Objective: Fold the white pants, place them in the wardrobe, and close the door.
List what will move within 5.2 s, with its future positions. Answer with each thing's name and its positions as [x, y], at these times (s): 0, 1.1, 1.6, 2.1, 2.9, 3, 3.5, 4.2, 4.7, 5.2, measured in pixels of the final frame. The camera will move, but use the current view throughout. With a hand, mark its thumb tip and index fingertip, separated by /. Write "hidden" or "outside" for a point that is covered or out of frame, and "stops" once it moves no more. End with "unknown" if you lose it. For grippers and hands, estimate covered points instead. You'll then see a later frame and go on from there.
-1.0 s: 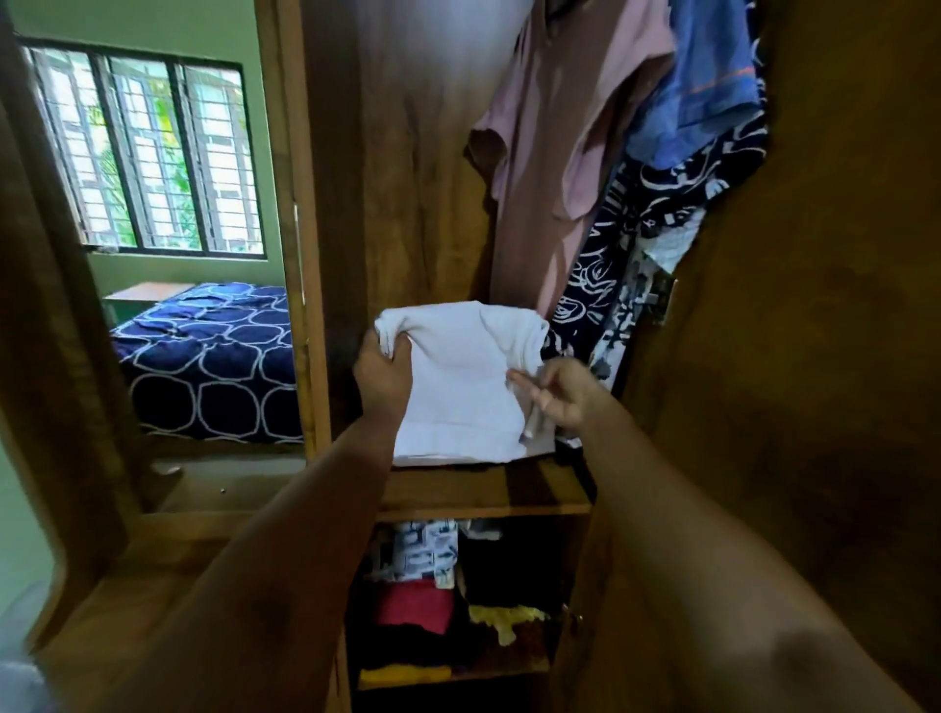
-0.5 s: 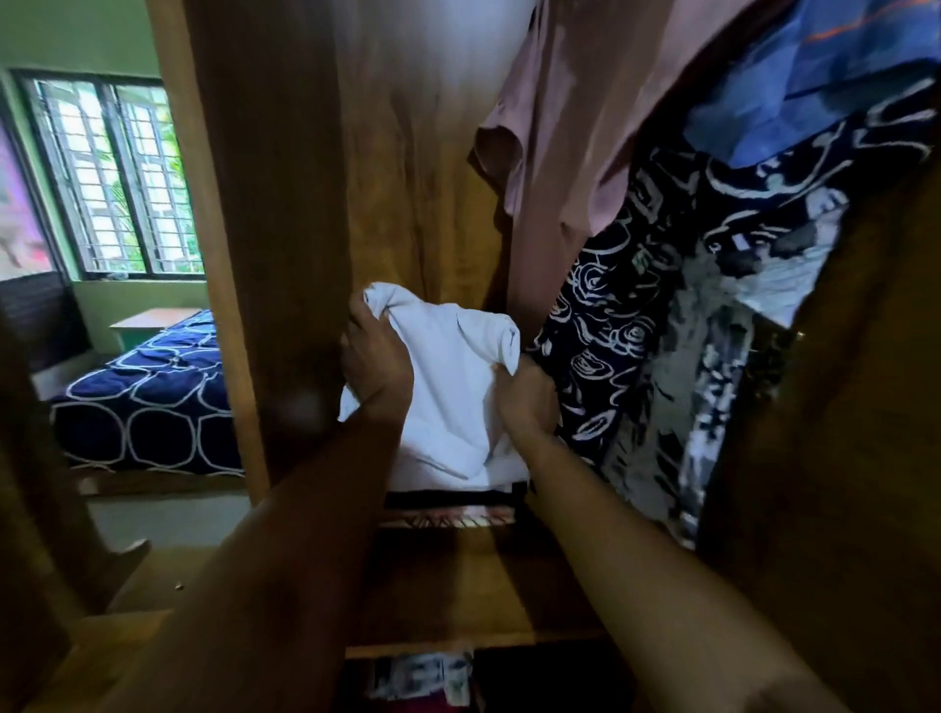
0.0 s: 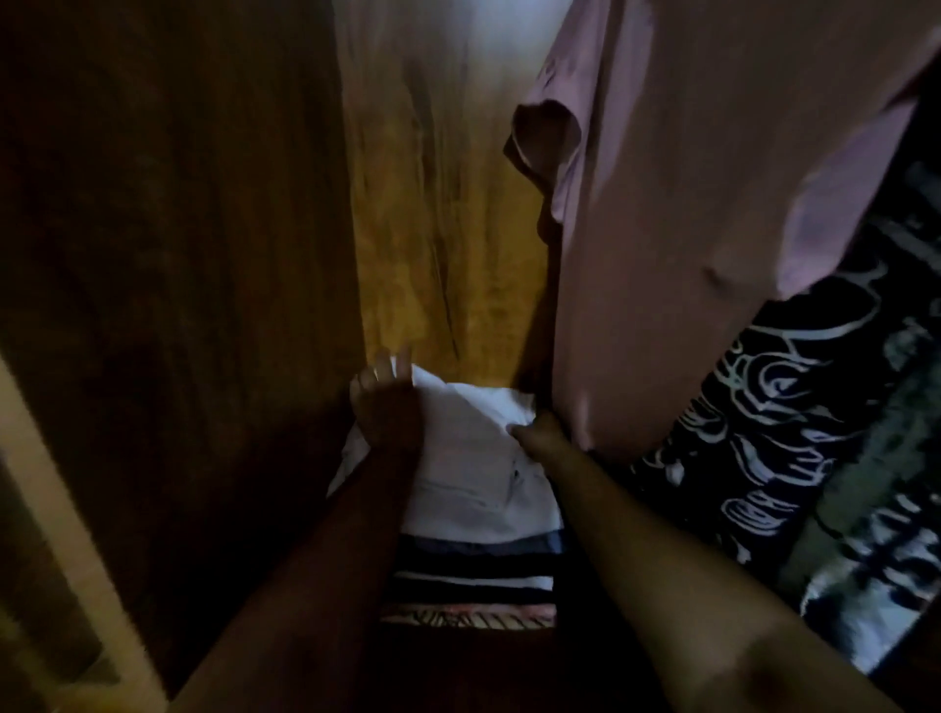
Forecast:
folded white pants: [463, 459] [448, 469] [455, 469] [443, 475] [443, 475] [443, 475] [443, 475] hidden hidden hidden
wooden wardrobe door: outside outside outside outside outside outside outside [618, 581] [612, 488] [608, 471]
left hand: [398, 385]/[399, 366] [435, 454]/[419, 463] [428, 435]/[414, 453] [442, 596]/[431, 528] unknown
right hand: [505, 428]/[529, 409] [480, 462]/[500, 435] [479, 440]/[499, 429] [504, 630]/[518, 548] unknown

